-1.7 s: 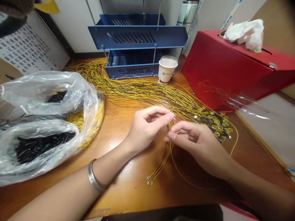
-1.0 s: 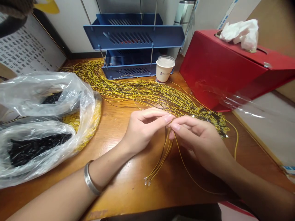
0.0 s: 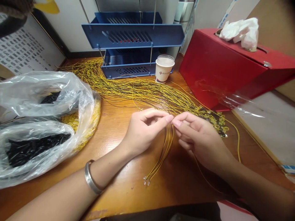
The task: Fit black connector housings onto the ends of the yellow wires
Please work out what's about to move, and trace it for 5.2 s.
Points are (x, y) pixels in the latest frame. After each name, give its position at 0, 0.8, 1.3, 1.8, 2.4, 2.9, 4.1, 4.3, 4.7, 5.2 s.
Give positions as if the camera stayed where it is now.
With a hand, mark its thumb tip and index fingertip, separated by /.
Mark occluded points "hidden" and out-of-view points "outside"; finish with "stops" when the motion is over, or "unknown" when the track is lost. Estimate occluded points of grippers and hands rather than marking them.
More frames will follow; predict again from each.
left hand: (175, 118)/(173, 121) (175, 120)/(179, 112) (176, 120)/(175, 119) (179, 122)/(175, 122) (173, 116)/(173, 120) (173, 120)/(171, 121) (173, 121)/(171, 123) (176, 123)/(171, 127) (173, 139)/(172, 142) (176, 120)/(173, 122)
right hand: (174, 120)/(176, 128) (176, 121)/(181, 131) (176, 120)/(180, 129) (176, 118)/(178, 126) (176, 119)/(178, 125) (174, 119)/(176, 124) (172, 124)/(174, 130) (172, 126)/(174, 132) (174, 140)/(177, 145) (176, 122)/(176, 130)

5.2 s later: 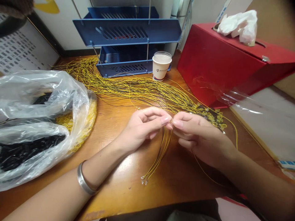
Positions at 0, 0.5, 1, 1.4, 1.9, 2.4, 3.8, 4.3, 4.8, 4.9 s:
left hand: (172, 119)/(170, 121) (175, 117)/(169, 121) (170, 120)/(174, 118) (171, 120)/(173, 118) (172, 119)/(170, 121) (170, 117)/(168, 127) (165, 123)/(162, 124) (164, 124)/(165, 124) (174, 126)/(168, 132) (172, 125)/(167, 130)
right hand: (173, 121)/(173, 129) (173, 119)/(174, 123) (174, 119)/(174, 123) (175, 117)/(174, 123) (172, 119)/(174, 122) (172, 123)/(170, 126) (174, 122)/(173, 127) (174, 122)/(172, 127) (173, 124)/(174, 130) (174, 124)/(173, 130)

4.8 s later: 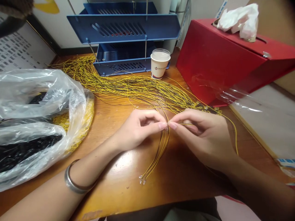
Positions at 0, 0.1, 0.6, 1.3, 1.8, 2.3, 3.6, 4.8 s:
left hand: (172, 126)/(166, 131) (170, 124)/(165, 129) (169, 119)/(164, 125) (163, 117)/(165, 113) (167, 121)/(171, 120) (168, 121)/(166, 125) (169, 124)/(169, 127) (164, 125)/(164, 126)

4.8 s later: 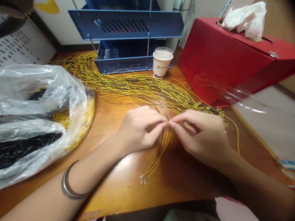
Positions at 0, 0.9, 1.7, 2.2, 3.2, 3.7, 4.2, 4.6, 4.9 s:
left hand: (166, 125)/(166, 125) (174, 135)/(166, 140) (162, 121)/(179, 119) (167, 124)/(175, 125) (169, 124)/(171, 127) (175, 124)/(174, 132) (169, 116)/(170, 135) (159, 115)/(171, 111) (166, 124)/(175, 118)
right hand: (173, 123)/(171, 127) (168, 132)/(169, 140) (173, 124)/(175, 129) (173, 124)/(179, 131) (173, 122)/(176, 127) (172, 121)/(174, 126) (177, 119)/(176, 124) (171, 120)/(175, 126) (173, 120)/(175, 125)

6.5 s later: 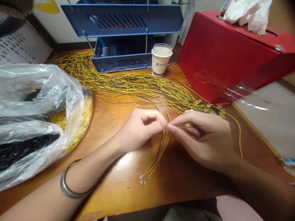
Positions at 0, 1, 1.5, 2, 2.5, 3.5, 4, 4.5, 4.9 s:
left hand: (174, 124)/(164, 134) (168, 123)/(176, 117) (170, 119)/(171, 121) (171, 118)/(170, 119) (174, 119)/(167, 119) (167, 119)/(170, 119) (168, 119)/(170, 119) (168, 118)/(169, 120) (172, 120)/(168, 121)
right hand: (170, 127)/(170, 132) (173, 118)/(173, 125) stops

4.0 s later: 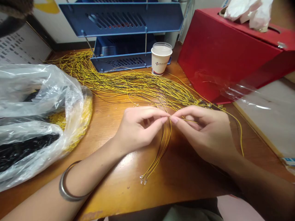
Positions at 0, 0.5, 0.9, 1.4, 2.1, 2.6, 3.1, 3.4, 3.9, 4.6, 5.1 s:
left hand: (168, 119)/(170, 119) (168, 118)/(169, 120) (172, 120)/(168, 121) (170, 117)/(170, 121) (165, 119)/(177, 120) (167, 119)/(172, 120) (170, 118)/(168, 123) (169, 116)/(164, 128) (158, 116)/(172, 109) (161, 120)/(167, 120) (165, 121)/(167, 121)
right hand: (174, 118)/(173, 123) (174, 119)/(174, 125) (173, 119)/(172, 125) (172, 120)/(171, 124) (174, 120)/(181, 124) (172, 118)/(177, 126) (174, 117)/(172, 121) (173, 121)/(169, 126) (172, 118)/(175, 124) (169, 121)/(174, 129) (170, 120)/(172, 126)

